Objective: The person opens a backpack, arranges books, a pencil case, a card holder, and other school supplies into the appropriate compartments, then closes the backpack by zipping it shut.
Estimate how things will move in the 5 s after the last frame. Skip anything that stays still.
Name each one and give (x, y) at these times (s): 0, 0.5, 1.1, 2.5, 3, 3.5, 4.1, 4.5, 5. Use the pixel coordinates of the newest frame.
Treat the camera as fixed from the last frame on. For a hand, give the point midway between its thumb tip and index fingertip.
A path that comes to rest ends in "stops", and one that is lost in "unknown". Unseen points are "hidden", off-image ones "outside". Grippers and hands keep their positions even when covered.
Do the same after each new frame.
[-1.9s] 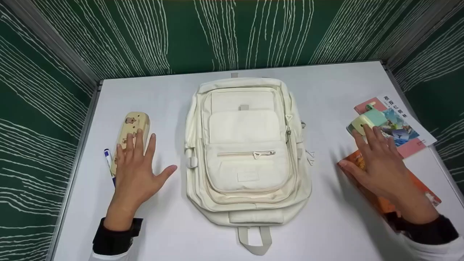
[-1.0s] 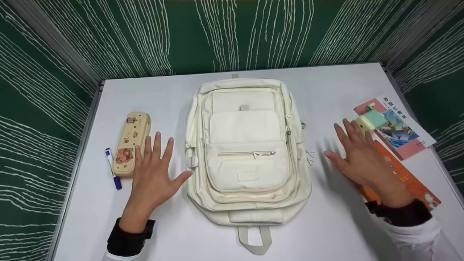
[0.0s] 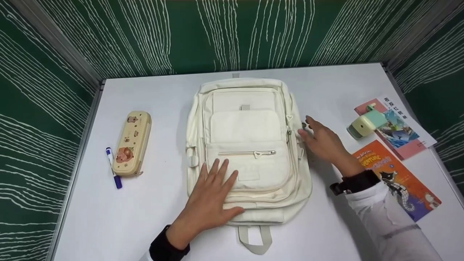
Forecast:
cream backpack: (249, 151) (248, 151) (248, 151) (246, 146) (249, 143) (252, 141) (254, 136) (255, 132) (257, 130)
left hand: (249, 188) (268, 209) (259, 209) (222, 192) (216, 180) (210, 170) (211, 153) (209, 142) (210, 134)
right hand: (312, 122) (306, 124) (312, 134) (316, 145) (314, 156) (310, 163) (304, 170) (299, 172) (296, 174)

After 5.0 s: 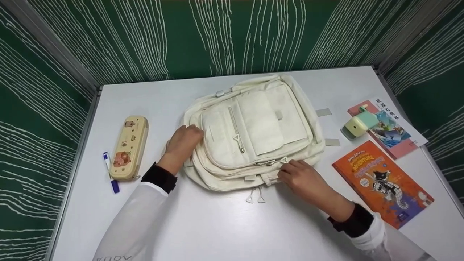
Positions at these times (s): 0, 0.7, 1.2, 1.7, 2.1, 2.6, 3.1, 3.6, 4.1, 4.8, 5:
left hand: (206, 137) (207, 130) (204, 128) (214, 131) (249, 172) (256, 194) (251, 196) (250, 192) (239, 193) (204, 186) (198, 179)

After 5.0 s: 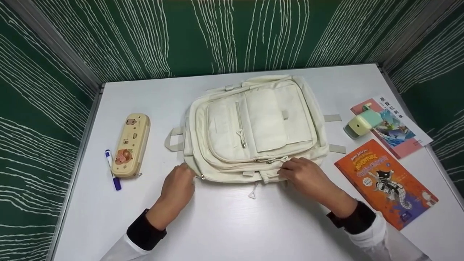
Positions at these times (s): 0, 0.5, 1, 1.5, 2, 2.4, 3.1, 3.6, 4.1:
left hand: (199, 177) (192, 170) (204, 191) (221, 207) (239, 213) (254, 214) (252, 209) (246, 206) (230, 198)
right hand: (293, 174) (297, 173) (305, 170) (313, 159) (315, 151) (317, 145) (267, 193) (270, 192) (275, 192)

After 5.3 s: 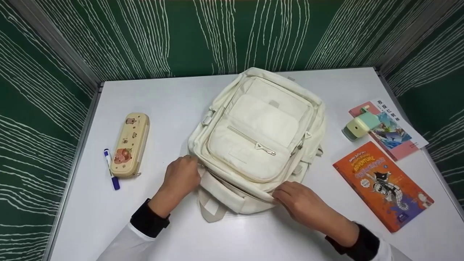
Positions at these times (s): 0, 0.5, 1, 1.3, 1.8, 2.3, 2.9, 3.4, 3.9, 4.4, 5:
left hand: (202, 167) (189, 171) (199, 192) (205, 197) (216, 201) (212, 193) (193, 169) (192, 149) (196, 138) (253, 177) (245, 173)
right hand: (283, 198) (291, 195) (301, 187) (304, 180) (300, 180) (267, 184) (266, 185) (269, 186) (268, 187) (266, 183) (268, 173)

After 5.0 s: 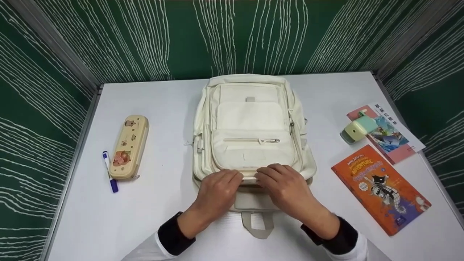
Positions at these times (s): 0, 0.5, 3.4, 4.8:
orange book: (381, 188) (381, 188) hidden (256, 164)
left hand: (245, 176) (246, 166) (252, 139) (256, 151)
right hand: (268, 176) (331, 163) unknown

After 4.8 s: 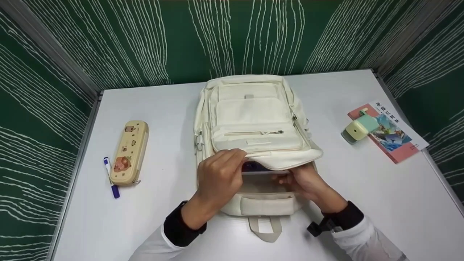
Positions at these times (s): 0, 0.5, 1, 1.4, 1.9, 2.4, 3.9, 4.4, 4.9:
pink and white book: (389, 132) (389, 132) (389, 132) (389, 132) (389, 132) (389, 129) (396, 121) (399, 125) (404, 133)
left hand: (254, 154) (256, 159) (257, 160) (257, 164) (257, 169) (258, 169) (257, 167) stops

